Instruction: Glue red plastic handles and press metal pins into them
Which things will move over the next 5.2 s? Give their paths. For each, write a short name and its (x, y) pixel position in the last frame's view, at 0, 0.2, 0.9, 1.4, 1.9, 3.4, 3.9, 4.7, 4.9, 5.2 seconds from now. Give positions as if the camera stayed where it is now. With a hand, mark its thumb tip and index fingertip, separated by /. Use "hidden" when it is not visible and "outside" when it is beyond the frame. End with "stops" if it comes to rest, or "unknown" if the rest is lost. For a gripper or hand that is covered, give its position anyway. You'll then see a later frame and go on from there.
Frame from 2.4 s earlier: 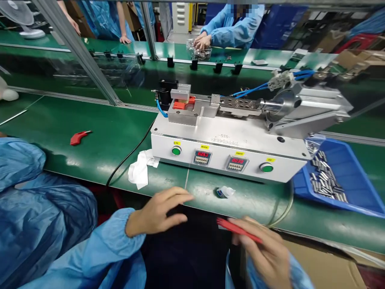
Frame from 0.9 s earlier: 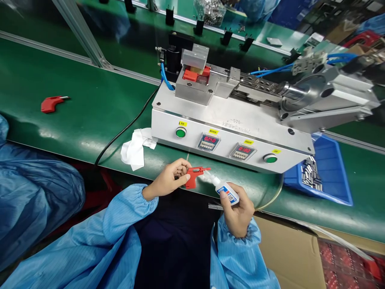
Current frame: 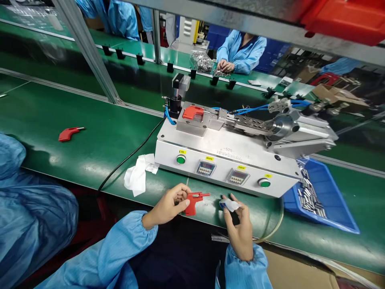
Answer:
red plastic handle: (192, 112) (192, 112) (192, 112) (192, 112) (192, 112) (195, 110) (196, 104) (179, 199) (182, 199) (184, 200)
red plastic handle: (192, 202) (192, 202) (188, 207) (189, 207) (195, 204) (196, 203) (197, 203) (194, 105) (197, 109) (197, 111)
metal pin: hidden hidden hidden (336, 195) (260, 135) hidden hidden hidden hidden hidden
left hand: (191, 200)/(190, 196) (191, 199)/(190, 196) (189, 202)/(186, 196) (190, 202)/(187, 196) (193, 199)/(193, 196) (194, 200)/(195, 196) (194, 199)/(195, 196) (187, 102)/(192, 97) (191, 104)/(195, 105) (192, 110)/(194, 111)
right hand: (224, 206)/(227, 200) (225, 208)/(229, 198) (304, 185)/(305, 193) (329, 191)/(329, 194) (271, 142)/(266, 136) (203, 109)/(198, 109) (204, 96)/(203, 100) (189, 198)/(183, 201) (191, 198)/(184, 198) (210, 229)/(203, 226)

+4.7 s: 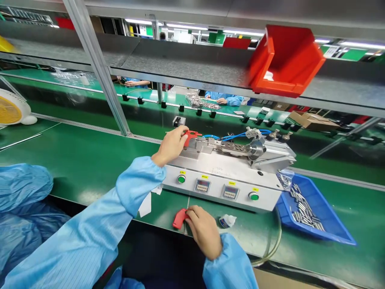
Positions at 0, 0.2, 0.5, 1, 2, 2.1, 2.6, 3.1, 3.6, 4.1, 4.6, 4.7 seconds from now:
red plastic handle: (180, 218) (183, 218) (185, 217) (185, 217) (184, 216) (185, 216) (185, 216) (184, 222) (185, 226) stops
left hand: (183, 136)/(187, 132) (186, 137)/(189, 136) (187, 141)/(189, 141) (177, 178)/(179, 174) (185, 218)/(187, 211) (188, 216)/(189, 212) (186, 211)/(192, 211) (187, 217)/(186, 215) (190, 223)/(187, 221) stops
right hand: (189, 217)/(184, 219) (191, 217)/(184, 218) (208, 240)/(201, 237) (251, 195)/(250, 193) (205, 244)/(202, 245) (200, 234)/(201, 237) (190, 209)/(195, 219) (189, 211)/(191, 214) (190, 211)/(189, 214) stops

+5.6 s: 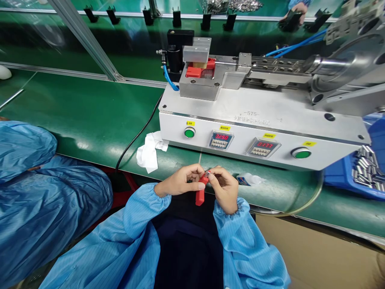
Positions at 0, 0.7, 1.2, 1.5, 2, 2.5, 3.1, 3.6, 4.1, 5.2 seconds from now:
red plastic handle: (201, 189) (201, 188) (201, 188) (200, 185) (201, 185) (201, 185) (201, 185) (199, 175) stops
left hand: (207, 186)/(203, 180) (206, 186)/(205, 180) (206, 184)/(205, 179) (205, 180)/(204, 176) (206, 181)/(205, 176) (206, 181)/(205, 177) (206, 181)/(205, 176) (199, 168)/(204, 166) (201, 170)/(210, 165) (197, 175)/(203, 170)
right hand: (209, 172)/(206, 175) (208, 171)/(206, 175) (208, 170)/(206, 174) (208, 171)/(206, 173) (208, 171)/(206, 173) (208, 170)/(206, 173) (208, 170)/(205, 171) (207, 171)/(208, 172) (203, 173)/(205, 167) (211, 179)/(212, 179)

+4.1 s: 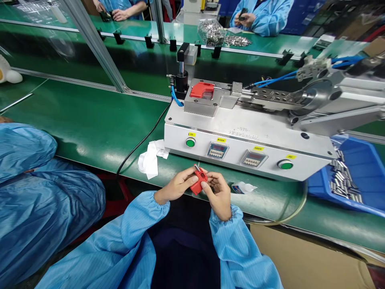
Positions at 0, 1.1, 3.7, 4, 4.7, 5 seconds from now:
red plastic handle: hidden hidden hidden outside (202, 180) (198, 180)
small white glue bottle: (242, 188) (242, 188) (242, 188) (242, 188) (244, 191) (239, 195)
right hand: (201, 180)/(203, 174) (208, 185)/(209, 185) unknown

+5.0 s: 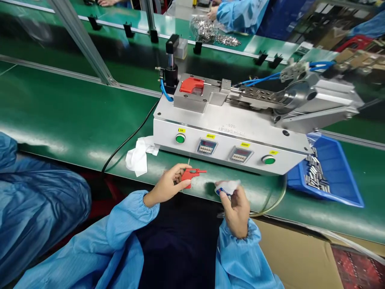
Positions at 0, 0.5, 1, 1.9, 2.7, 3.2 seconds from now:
left hand: (191, 180)/(191, 169) (190, 180)/(191, 169) (190, 180)/(191, 170) (190, 180)/(191, 170) (188, 174)/(190, 166) (187, 173)/(191, 165)
right hand: (222, 187)/(221, 182) (216, 188)/(213, 189) (216, 188)/(214, 189) (218, 186)/(216, 186) (261, 147)/(252, 140) (202, 83)/(200, 86)

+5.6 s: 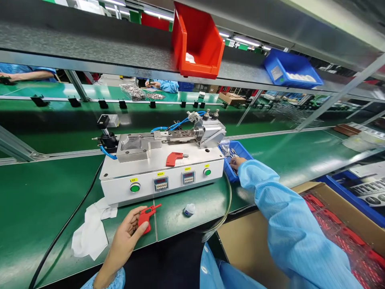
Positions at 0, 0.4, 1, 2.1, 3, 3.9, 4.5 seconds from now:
red plastic handle: (145, 218) (145, 220) (147, 219) (150, 207) (137, 135) (133, 137) (133, 137)
metal pin: hidden hidden (230, 152) (146, 131) hidden hidden hidden
left hand: (146, 219)/(145, 208) (146, 220)/(145, 208) (147, 219)/(146, 207) (148, 210)/(149, 200) (130, 133)/(134, 135) (136, 184)/(138, 183) (134, 180)/(130, 180)
right hand: (222, 156)/(224, 156) (223, 164)/(231, 167) (232, 156)/(232, 156) (150, 131)/(148, 134) (199, 161)/(194, 162) (205, 163)/(200, 152) (205, 164)/(197, 152)

